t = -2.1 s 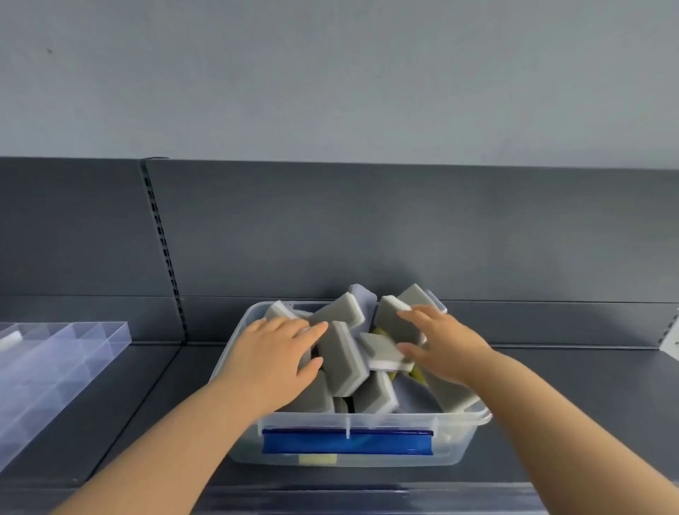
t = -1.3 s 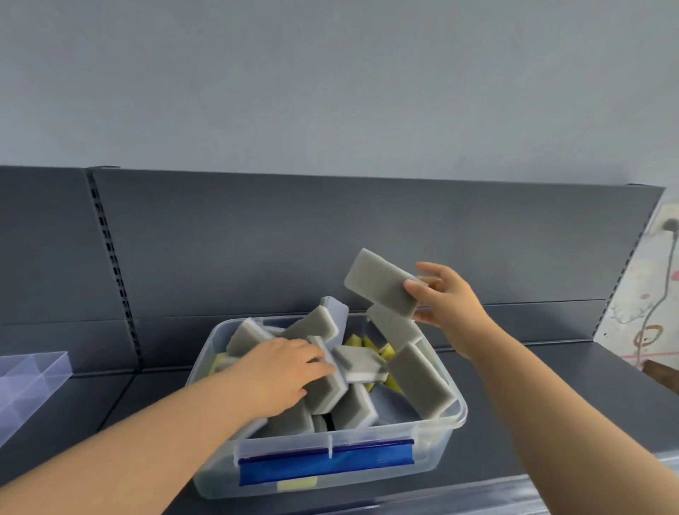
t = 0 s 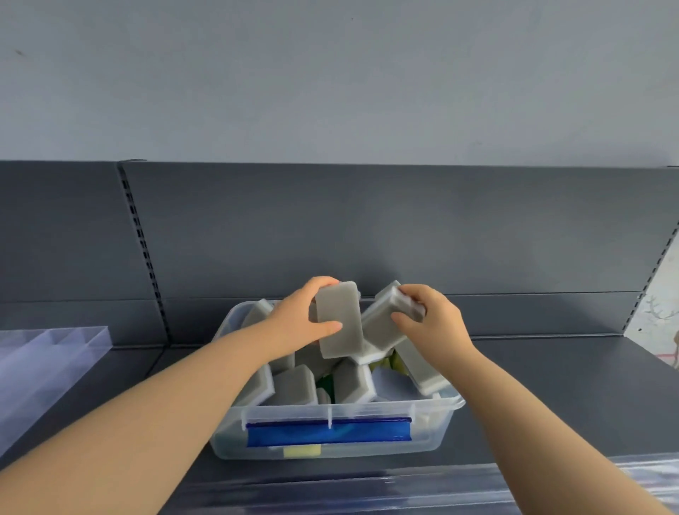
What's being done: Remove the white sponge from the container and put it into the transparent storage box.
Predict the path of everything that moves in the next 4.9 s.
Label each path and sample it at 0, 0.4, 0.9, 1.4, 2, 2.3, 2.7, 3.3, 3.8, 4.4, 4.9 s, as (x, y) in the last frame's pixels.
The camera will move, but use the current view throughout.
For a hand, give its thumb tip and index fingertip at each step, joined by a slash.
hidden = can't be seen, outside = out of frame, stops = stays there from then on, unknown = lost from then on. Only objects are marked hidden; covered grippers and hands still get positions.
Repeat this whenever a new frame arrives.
white-grey sponge: (388, 315) (341, 315) (75, 401) outside outside (38, 308) (33, 314) (60, 317) (63, 318) (76, 333) (66, 328)
white-grey sponge: (339, 319) (278, 318) outside outside outside outside outside (32, 316) (44, 317) (59, 335) (43, 330)
left hand: (344, 324)/(341, 281) (280, 326)/(279, 295) outside outside outside outside outside (26, 314)/(40, 296) (37, 311)/(53, 293) (48, 331)/(65, 312) (37, 321)/(53, 303)
right hand: (396, 312)/(396, 287) (354, 315)/(358, 287) (106, 410)/(99, 371) outside (12, 328)/(17, 303) (47, 306)/(53, 285) (37, 308)/(50, 291) (64, 312)/(76, 295) (66, 310)/(75, 293) (74, 326)/(84, 310) (67, 321)/(81, 302)

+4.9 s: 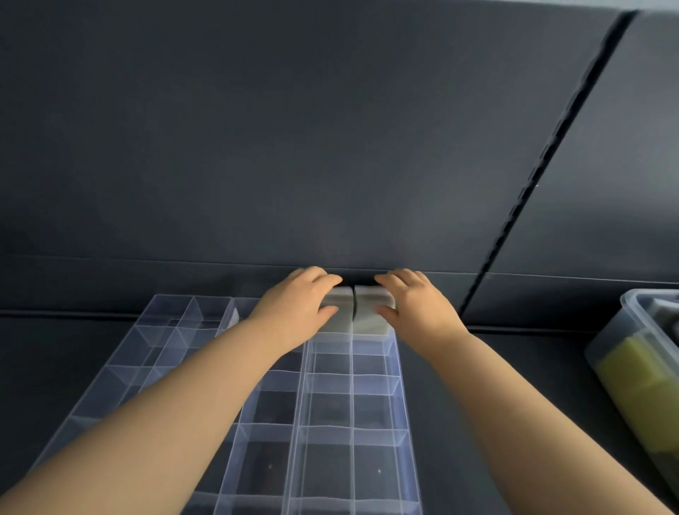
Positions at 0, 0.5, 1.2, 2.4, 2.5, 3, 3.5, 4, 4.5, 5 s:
left hand: (336, 300)/(339, 270) (349, 342)/(350, 305) outside outside outside outside outside outside outside outside
right hand: (376, 301)/(376, 270) (407, 330)/(411, 287) outside outside outside outside outside outside outside outside

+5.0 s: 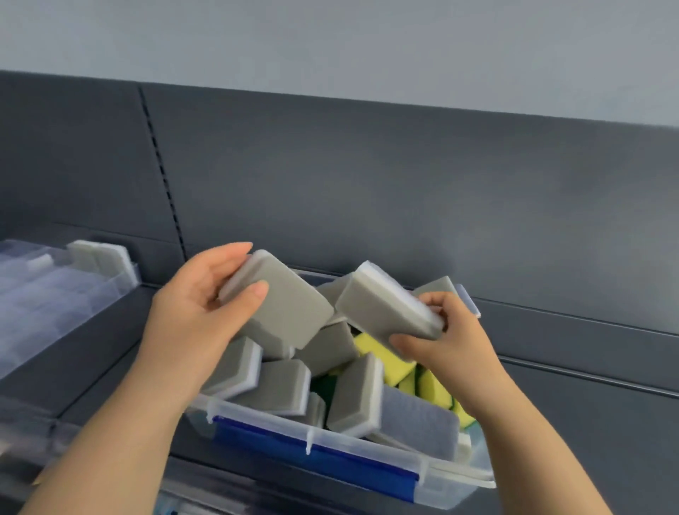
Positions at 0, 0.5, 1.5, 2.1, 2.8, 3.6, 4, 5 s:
white-grey sponge: (278, 301) outside outside outside (19, 247) (72, 278) (54, 274) (49, 269)
white-grey sponge: (387, 309) outside (14, 261) (65, 262) (81, 279) (83, 279) (70, 275) (74, 273)
left hand: (260, 291)/(247, 243) outside outside outside outside/(10, 221) (57, 264)/(77, 252) (39, 262)/(60, 246) outside
right hand: (394, 337)/(412, 303) (20, 350)/(20, 312) (31, 266)/(38, 239) (76, 259)/(80, 241) (84, 274)/(91, 260) (86, 273)/(90, 259) (75, 269)/(79, 246) outside

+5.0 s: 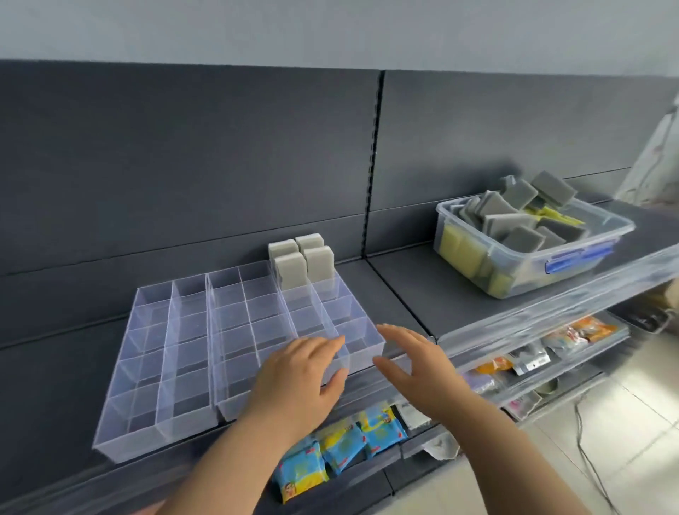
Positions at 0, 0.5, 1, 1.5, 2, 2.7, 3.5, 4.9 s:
white-grey sponge: (562, 229) (562, 229) (562, 229) (562, 229) (562, 229) (577, 200) (626, 196) (596, 179)
white-grey sponge: (553, 188) (553, 188) (553, 188) (553, 188) (553, 188) (553, 188) (557, 191) (573, 191)
left hand: (346, 363)/(347, 326) (572, 344)/(569, 314) (660, 343)/(658, 323) (634, 241)/(632, 230) (585, 203)/(576, 194) (573, 220)/(567, 209) (560, 188)/(540, 166) (589, 198)/(555, 181)
right hand: (372, 356)/(373, 320) (612, 363)/(605, 331) outside outside (602, 215)/(595, 209) (590, 199)/(581, 188) (639, 206)/(634, 195) (607, 184)/(601, 173)

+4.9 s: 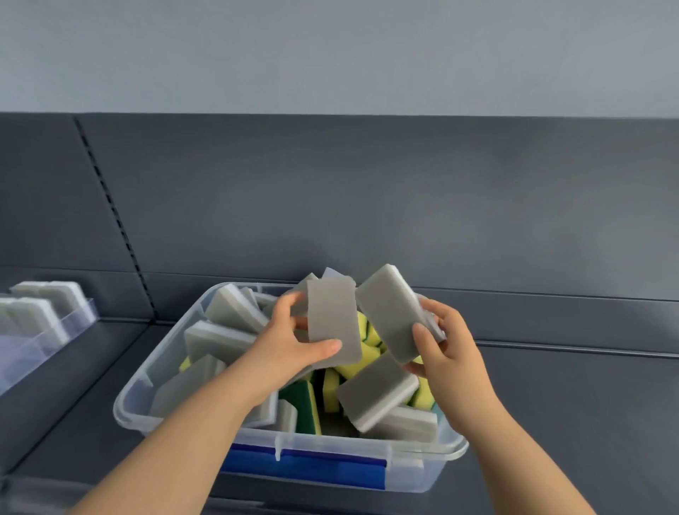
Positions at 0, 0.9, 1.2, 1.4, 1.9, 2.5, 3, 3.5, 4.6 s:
white-grey sponge: (397, 311) (143, 277) (28, 314) outside outside outside outside outside (1, 349)
white-grey sponge: (333, 321) outside outside outside outside outside outside outside outside
left hand: (341, 344)/(312, 293) outside outside outside outside outside outside outside outside
right hand: (414, 327)/(412, 302) (171, 273)/(171, 241) (41, 306)/(61, 262) outside outside outside outside outside outside

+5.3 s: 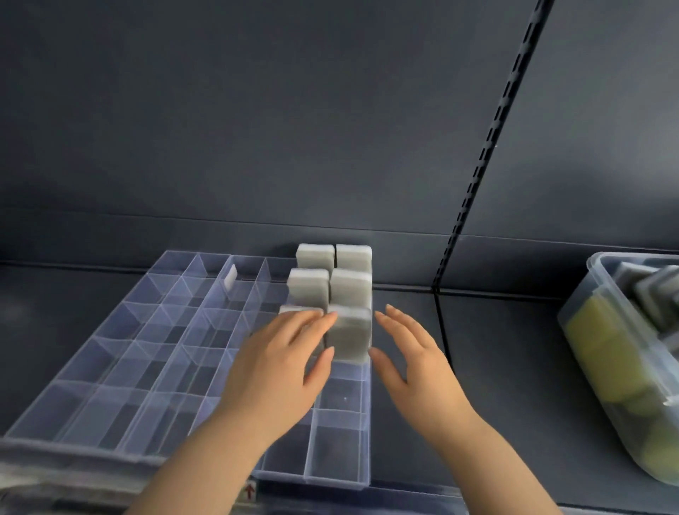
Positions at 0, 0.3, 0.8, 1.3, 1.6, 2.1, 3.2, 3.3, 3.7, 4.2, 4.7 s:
left hand: (326, 352)/(331, 317) (312, 417)/(320, 373) outside/(406, 482) outside outside outside outside outside outside outside outside
right hand: (369, 350)/(371, 308) (362, 409)/(370, 357) outside outside outside outside outside outside outside outside outside

